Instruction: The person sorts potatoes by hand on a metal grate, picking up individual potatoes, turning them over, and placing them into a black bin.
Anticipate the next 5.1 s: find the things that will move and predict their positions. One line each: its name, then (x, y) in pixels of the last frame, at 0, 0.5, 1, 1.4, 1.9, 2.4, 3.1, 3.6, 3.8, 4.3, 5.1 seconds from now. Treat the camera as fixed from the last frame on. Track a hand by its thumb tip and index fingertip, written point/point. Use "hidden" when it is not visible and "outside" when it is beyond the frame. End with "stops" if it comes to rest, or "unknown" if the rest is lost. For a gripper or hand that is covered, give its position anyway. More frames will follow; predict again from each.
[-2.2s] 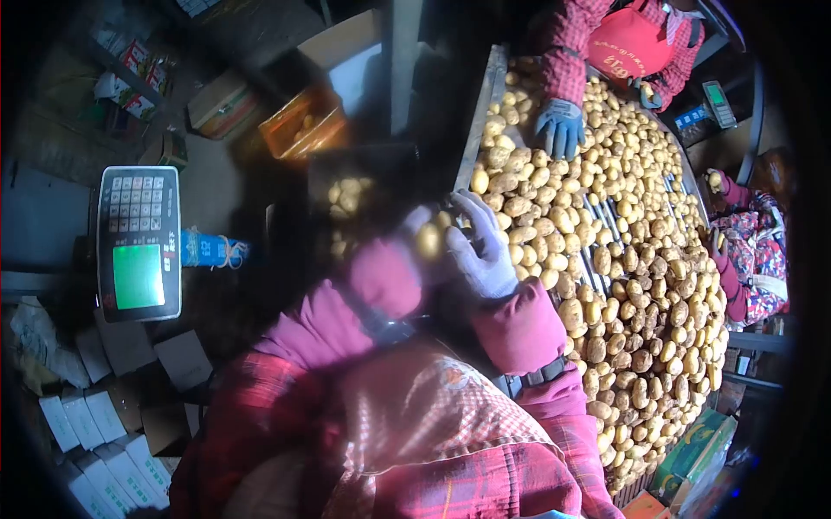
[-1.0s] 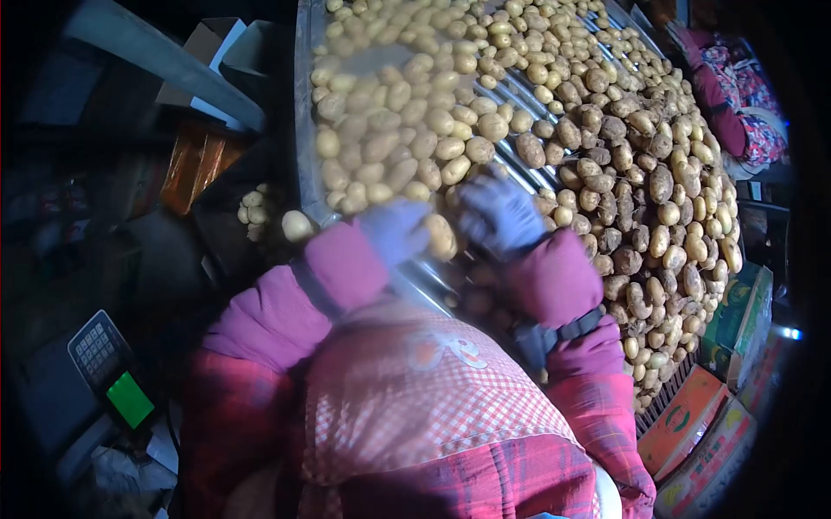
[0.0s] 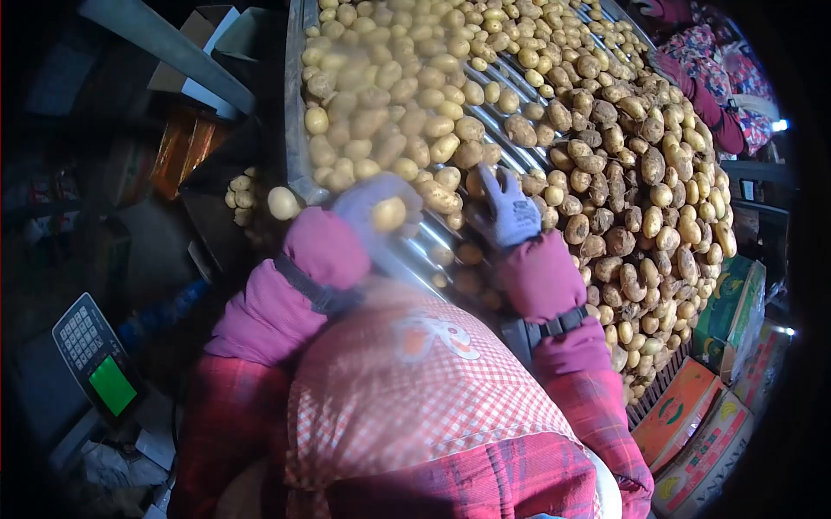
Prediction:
small oval yellow potato: (388, 214) (401, 231) (393, 224) (387, 218) (351, 202) (369, 183) (384, 190) (242, 208) (204, 251) hidden hidden
large round potato: (479, 182) (439, 183) (421, 173) (429, 167) (362, 157) (370, 140) (410, 116) (472, 130) (458, 133) (345, 147) (363, 177)
oblong blemished potato: (439, 197) hidden hidden hidden (411, 201) (439, 163) (426, 164) (253, 169) (204, 220) hidden hidden
left hand: (401, 203)/(416, 201) (403, 184)/(432, 192) (421, 198)/(411, 149) (382, 180)/(405, 168) (332, 151)/(374, 158) (344, 143)/(386, 133) (365, 146)/(407, 137) (214, 172)/(242, 145) (189, 225)/(195, 206) (305, 145)/(324, 127) (385, 186)/(380, 156)
right hand: (479, 205)/(490, 162) (489, 174)/(455, 152) (463, 184)/(439, 155) (460, 162)/(438, 144) (429, 201)/(424, 169) (467, 157)/(449, 126) (440, 108)/(409, 107) (482, 125)/(491, 107) (466, 130)/(480, 105) (423, 112)/(422, 89) (464, 137)/(477, 111)

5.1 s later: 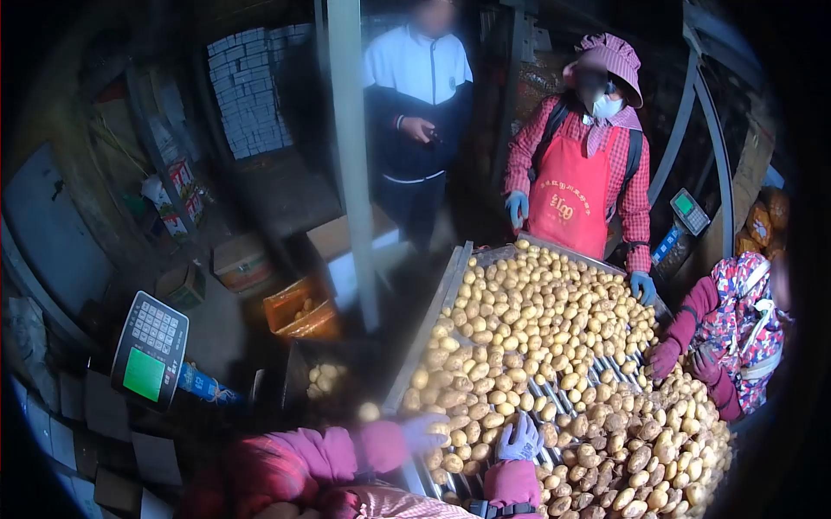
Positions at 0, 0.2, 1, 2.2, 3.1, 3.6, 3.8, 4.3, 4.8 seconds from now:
large round potato: (438, 429) (440, 433) (440, 433) (463, 378) (311, 366) hidden hidden hidden hidden
left hand: (446, 440)/(450, 421) (448, 443)/(452, 424) (447, 442)/(453, 426) (442, 367)/(469, 373) (291, 346)/(307, 351) (368, 388)/(378, 380) (406, 419)/(412, 403) (447, 407)/(464, 373) (480, 356)/(488, 338)
right hand: (506, 428)/(523, 414) (507, 428)/(524, 413) (507, 428)/(523, 414) (509, 424)/(522, 409) (514, 427)/(525, 408) (511, 422)/(523, 408) (511, 421)/(523, 407) (468, 473)/(488, 444) (483, 402)/(499, 369)

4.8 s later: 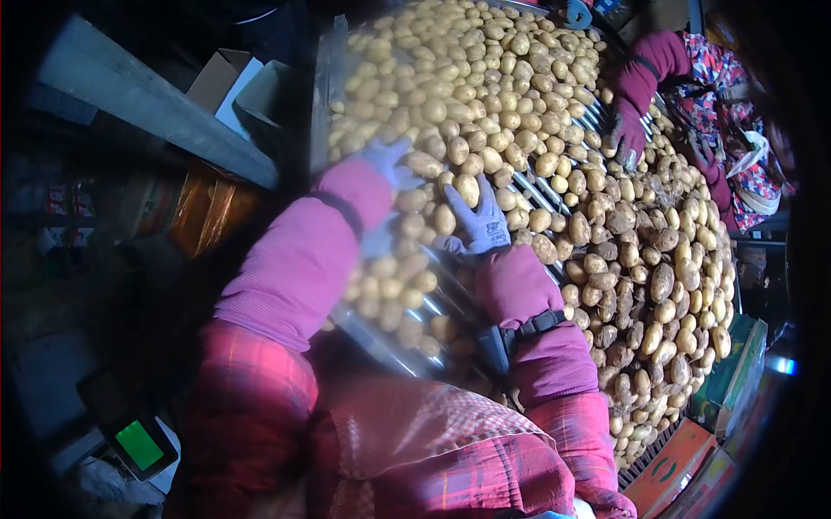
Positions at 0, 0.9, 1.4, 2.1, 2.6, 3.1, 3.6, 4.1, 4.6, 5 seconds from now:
brown potato: hidden hidden hidden hidden hidden hidden (530, 253) (491, 321) hidden hidden
left hand: (411, 170)/(413, 139) (322, 255)/(327, 226) (336, 224)/(324, 201) (332, 218)/(327, 205) (342, 213)/(324, 208) (334, 215)/(307, 216) (384, 270)/(378, 240) (405, 297)/(413, 266) (400, 333)/(422, 322) (384, 325)/(412, 316)
right hand: (442, 235)/(447, 184) (509, 281)/(532, 253) (393, 236)/(403, 198) (393, 264)/(385, 229) (463, 223)/(460, 210) (421, 161)/(433, 146) (535, 247)/(525, 247) (496, 314)/(488, 311) (488, 250)/(488, 226) (455, 198)/(455, 177)

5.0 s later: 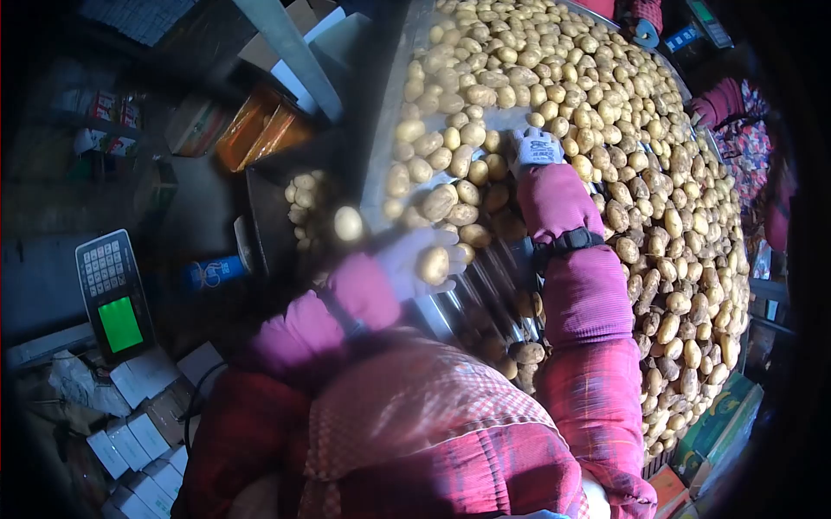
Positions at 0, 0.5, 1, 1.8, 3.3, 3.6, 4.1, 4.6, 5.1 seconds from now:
oval tan potato: (432, 265) (441, 239) (354, 211) (296, 242) hidden hidden hidden hidden hidden
smooth pale yellow potato: hidden (487, 177) (368, 181) hidden hidden hidden hidden hidden hidden
left hand: (426, 235)/(453, 239) (453, 215)/(472, 200) (336, 168)/(380, 158) (278, 237)/(292, 224) (445, 69)/(448, 59) (476, 88)/(474, 64) (515, 93)/(518, 69) (484, 125)/(497, 113) (526, 148)/(532, 122)
right hand: (512, 151)/(515, 134) (516, 165)/(501, 153) (532, 218)/(545, 202) (515, 190)/(538, 173) stops

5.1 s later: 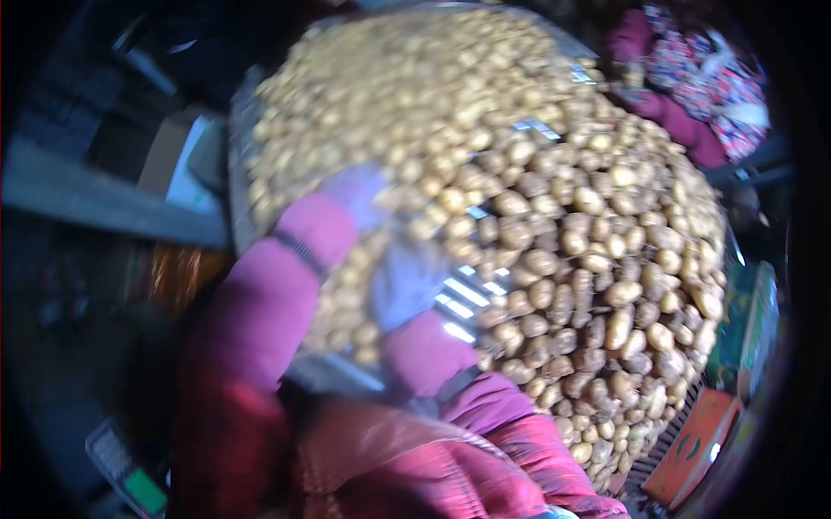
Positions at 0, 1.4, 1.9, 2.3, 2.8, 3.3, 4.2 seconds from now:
oblong yellow potato: hidden (219, 378) (262, 388) (285, 381) (291, 410) (312, 392) (245, 383)
long tan potato: hidden (245, 379) (290, 397) (314, 386) (313, 413) (334, 394) (274, 382)
left hand: (383, 214)/(380, 180) (196, 373)/(224, 353) (235, 381)/(273, 359) (254, 367)/(286, 348) (270, 397)/(303, 368) (293, 378)/(322, 351) (217, 370)/(246, 346)
right hand: (380, 271)/(392, 243) (319, 345)/(296, 316) (362, 331)/(353, 309) (365, 298)/(349, 273) (364, 208)/(362, 196) (321, 233)/(329, 205) (316, 359)/(304, 342)

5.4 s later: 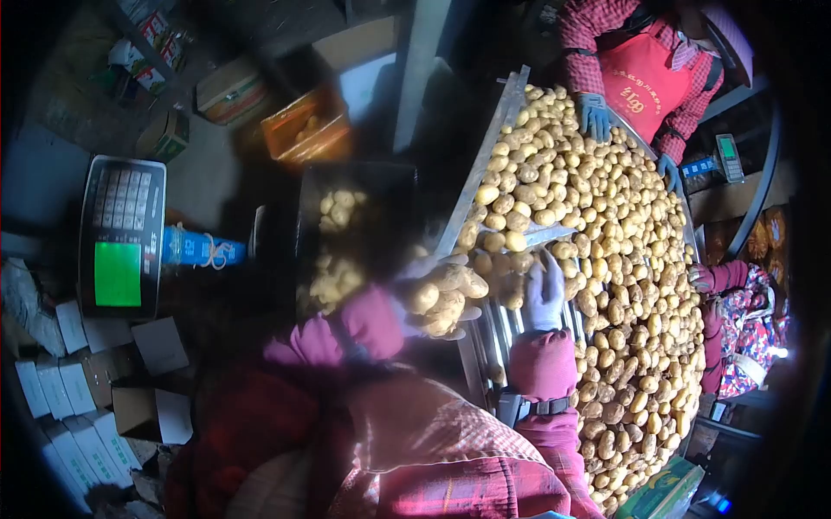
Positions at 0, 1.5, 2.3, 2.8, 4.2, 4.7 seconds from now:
left hand: (449, 278)/(475, 268) (484, 346)/(487, 340) (507, 328)/(515, 305) (505, 326)/(508, 316) (494, 331)/(502, 328) (509, 331)/(515, 305)
right hand: (532, 268)/(540, 252) (523, 355)/(535, 332) (614, 254)/(627, 251) (601, 247)/(611, 237) (577, 289)/(589, 274) (548, 338)/(562, 324)

